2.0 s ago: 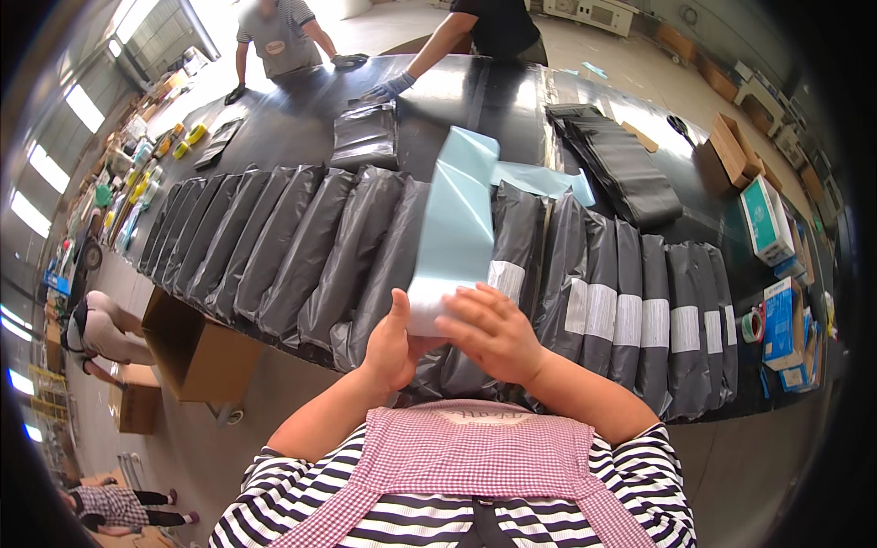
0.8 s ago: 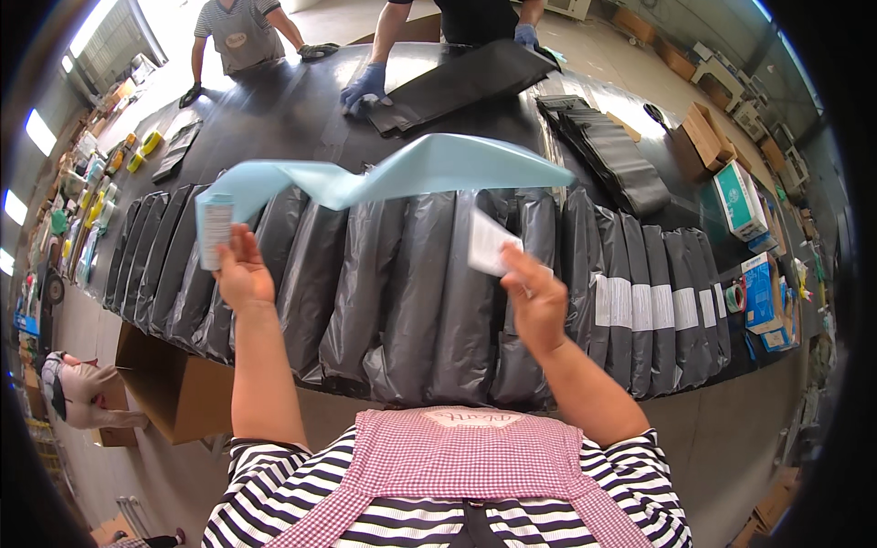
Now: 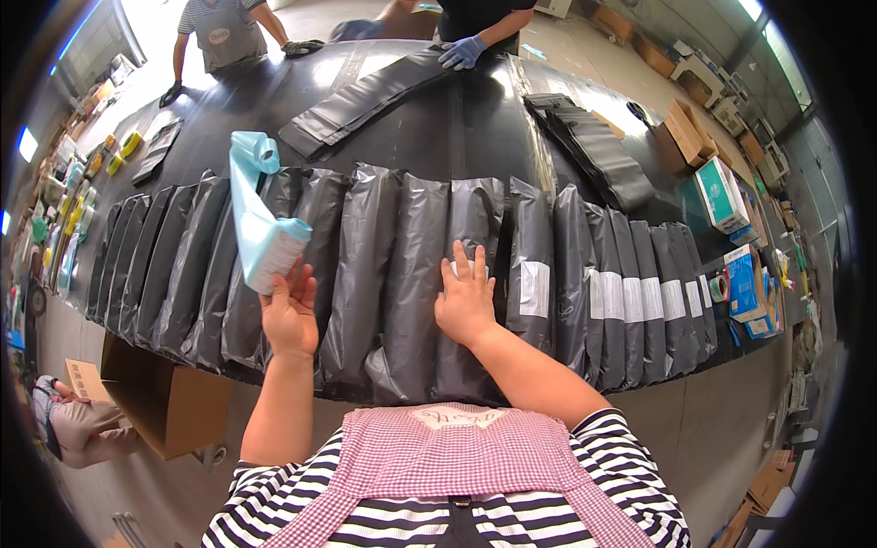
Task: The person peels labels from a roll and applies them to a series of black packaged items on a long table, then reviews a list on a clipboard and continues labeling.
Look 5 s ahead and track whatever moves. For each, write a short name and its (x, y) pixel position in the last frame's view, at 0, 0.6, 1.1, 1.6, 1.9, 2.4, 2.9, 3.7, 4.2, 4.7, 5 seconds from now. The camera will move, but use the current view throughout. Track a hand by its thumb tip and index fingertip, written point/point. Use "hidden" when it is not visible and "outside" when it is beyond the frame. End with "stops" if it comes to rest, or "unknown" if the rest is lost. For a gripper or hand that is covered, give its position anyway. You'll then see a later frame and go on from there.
label roll with blue backing strip: (279, 255) (374, 312) (368, 317) (340, 313) (267, 268) (273, 282) (314, 287) (349, 324) (274, 301) (215, 264) (226, 260)
white printed label: (463, 278) (485, 292) stops
white printed label: hidden hidden hidden (436, 215) (429, 274) (415, 282) stops
white printed label: hidden hidden hidden hidden hidden hidden hidden hidden (412, 186) (376, 256) (375, 263)
left hand: (274, 276)/(276, 262) (351, 306)/(366, 298) (368, 345)/(371, 330) (320, 320)/(322, 315) (254, 286)/(261, 279) (260, 298)/(266, 291) (298, 298)/(305, 289) (352, 349)/(355, 334) (251, 305)/(256, 299) (202, 280)/(210, 272) (211, 274)/(220, 267)
right hand: (442, 295)/(449, 263) (408, 349)/(381, 338) (386, 340)/(376, 309) (482, 211)/(455, 217) (435, 306)/(428, 282) (442, 339)/(429, 319) (403, 364)/(389, 346) (369, 335)/(359, 310) (444, 181)/(425, 190) (379, 287)/(372, 263) (383, 307)/(375, 279)

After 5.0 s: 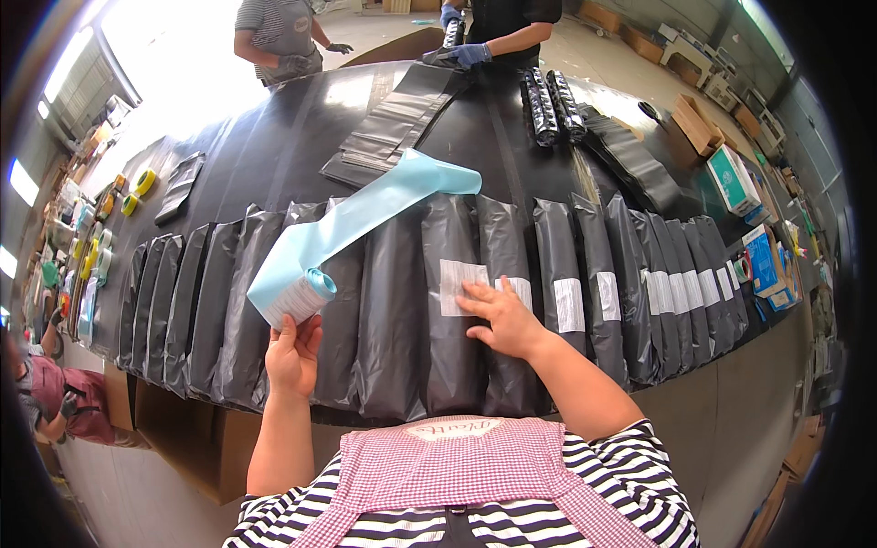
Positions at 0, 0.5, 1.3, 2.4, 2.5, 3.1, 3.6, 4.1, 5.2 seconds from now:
label roll with blue backing strip: (299, 297) (317, 300) (371, 338) (255, 297) (258, 297) (271, 298) (307, 318) (329, 355) (149, 311)
white printed label: (463, 288) (444, 278) (454, 291) stops
white printed label: hidden hidden hidden (397, 287) (395, 290) (392, 287) (367, 301) stops
left hand: (284, 315)/(291, 305) (300, 314)/(305, 305) (366, 362)/(370, 340) (244, 313)/(250, 305) (247, 313)/(254, 306) (256, 314)/(263, 306) (291, 327)/(299, 319) (328, 377)/(331, 360) (147, 325)/(155, 310)
right hand: (473, 329)/(463, 303) (428, 310)/(426, 279) (384, 365)/(371, 324) (407, 316)/(398, 292) (404, 321)/(394, 299) (381, 300)/(378, 276) (378, 385)/(358, 367) (337, 380)/(323, 337) (360, 288)/(360, 264)

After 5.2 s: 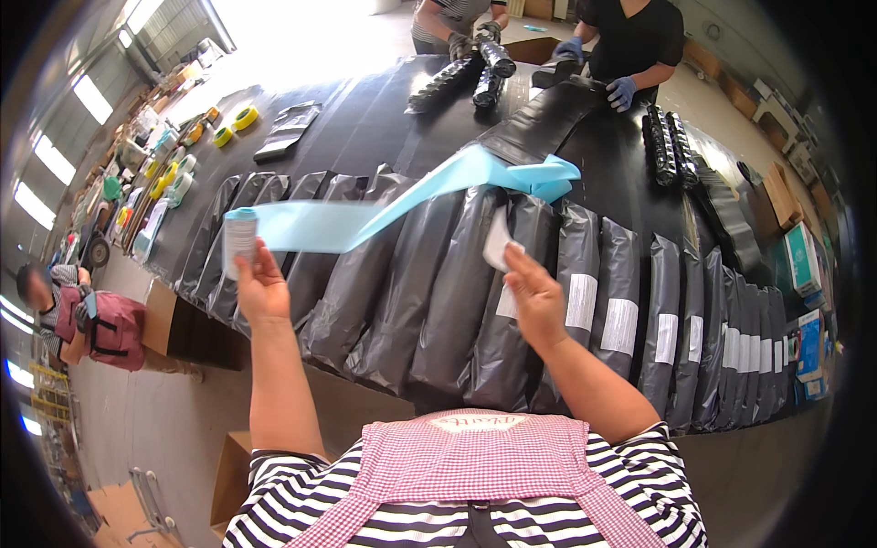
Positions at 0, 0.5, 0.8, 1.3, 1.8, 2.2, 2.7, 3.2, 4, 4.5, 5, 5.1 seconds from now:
label roll with blue backing strip: (241, 242) (296, 244) (300, 243) (327, 249) (348, 273) (365, 290) (359, 299) (237, 219) (321, 259) (341, 296) (340, 306) (345, 307)
white printed label: (497, 240) (469, 270) (459, 268) (473, 262) (492, 280) stops
white printed label: hidden hidden hidden hidden hidden hidden (388, 264) (424, 268) (413, 276) stops
left hand: (235, 257)/(248, 243) (284, 258)/(293, 248) (286, 257)/(295, 248) (310, 261)/(321, 252) (328, 273)/(342, 267) (359, 313)/(367, 297) (345, 315)/(349, 301) (231, 234)/(235, 224) (306, 266)/(314, 259) (325, 308)/(342, 303) (341, 326)/(347, 323) (338, 327)/(343, 323)
right hand: (505, 276)/(507, 254) (468, 302)/(467, 278) (459, 289)/(463, 274) (450, 298)/(455, 268) (428, 286)/(412, 259) (368, 315)/(366, 277) (398, 250)/(399, 263) (424, 297)/(420, 274) (395, 326)/(397, 294) (355, 319)/(340, 286) (359, 314)/(351, 296) (364, 302)/(360, 296)

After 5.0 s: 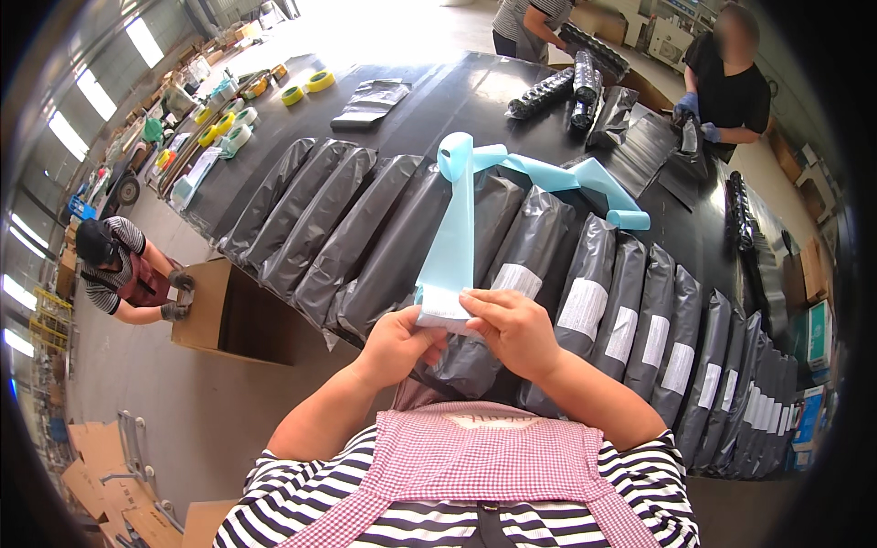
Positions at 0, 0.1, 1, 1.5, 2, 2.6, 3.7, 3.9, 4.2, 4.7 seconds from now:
label roll with blue backing strip: (447, 310) (450, 311) (342, 208) (361, 210) (371, 231) (347, 251) (278, 177) (289, 195) (317, 201) (355, 241)
white printed label: hidden (450, 299) (462, 262) stops
left hand: (441, 331)/(446, 328) (434, 330)/(438, 326) (323, 219)/(336, 216) (338, 218)/(354, 217) (351, 226)/(364, 229) (340, 266)/(348, 260) (265, 187)/(274, 181) (274, 203)/(283, 199) (295, 208)/(308, 203) (343, 231)/(359, 235)
right hand: (470, 322)/(465, 302) (479, 311)/(471, 303) (469, 300)/(470, 278) (454, 274)/(467, 247) (432, 301)/(448, 264) (346, 273)/(348, 239) (407, 269)/(406, 250) (407, 279)/(409, 260) (394, 252)/(407, 227) (354, 304)/(347, 287)

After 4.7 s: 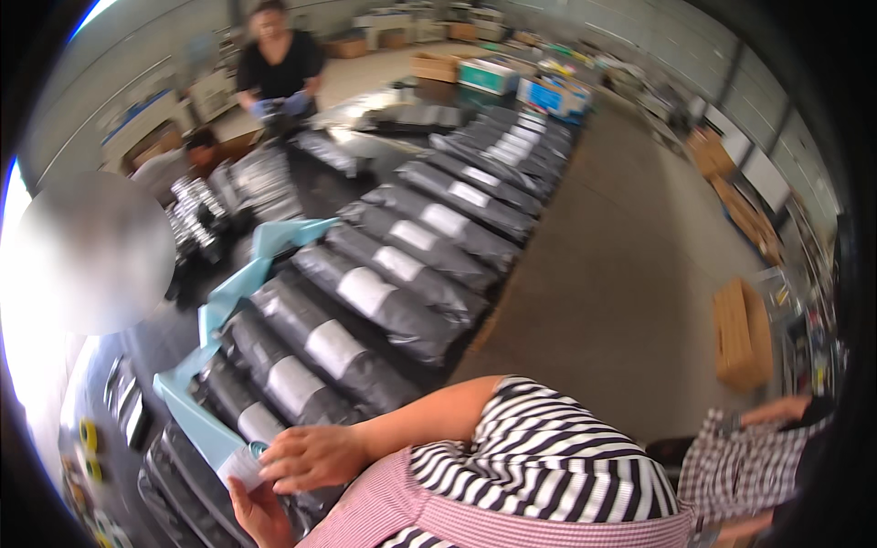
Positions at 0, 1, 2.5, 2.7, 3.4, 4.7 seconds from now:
label roll with blue backing strip: (244, 466) (444, 341) (287, 430) (261, 457) (266, 431) (246, 522)
long black plastic package: (329, 153) (329, 153) (329, 153) (329, 153) (335, 148) (314, 135)
left hand: (231, 476)/(240, 464) (440, 377)/(427, 380) (285, 453)/(283, 434) (266, 480)/(259, 466) (276, 449)/(267, 446) (264, 543)/(254, 534)
right hand: (303, 486)/(284, 486) (611, 399)/(630, 393) (440, 402)/(430, 372) (382, 363)/(367, 348) (371, 170)/(365, 165) (317, 143)/(316, 119)

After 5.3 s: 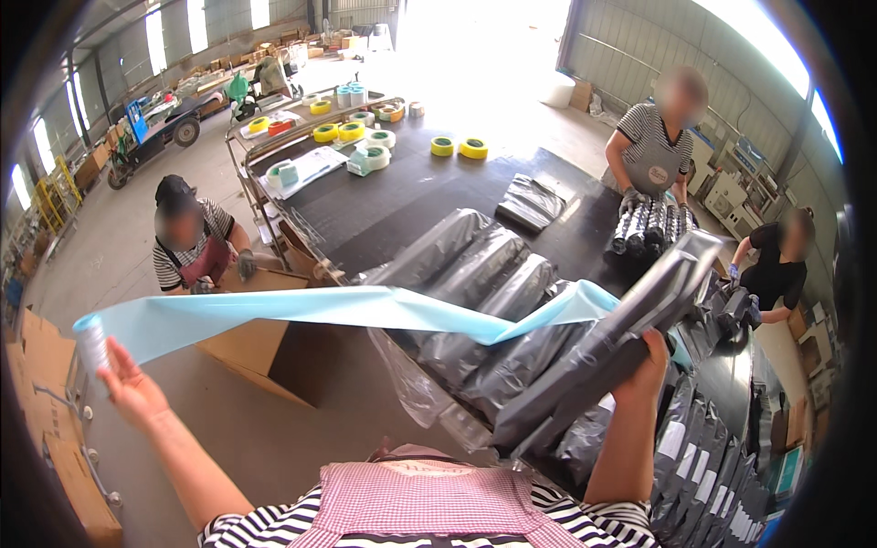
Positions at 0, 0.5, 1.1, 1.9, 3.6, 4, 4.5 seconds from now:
label roll with blue backing strip: (93, 347) hidden hidden (239, 244) (362, 267) (370, 288) (383, 298)
white printed label: hidden hidden hidden hidden hidden (370, 290) (572, 290)
long black plastic package: (612, 342) (441, 237) (399, 230) (390, 231) stops
left hand: (98, 368)/(102, 347) (147, 385)/(152, 380) (152, 367)/(152, 364) (221, 253)/(230, 240) (349, 285)/(359, 275) (363, 308)/(373, 299) (372, 299)/(383, 296)
right hand: (652, 327)/(630, 309) (483, 187)/(467, 198) (411, 207)/(441, 227) (307, 294)/(305, 295) (353, 288)/(366, 255) (378, 299)/(383, 288) (579, 309)/(573, 301)

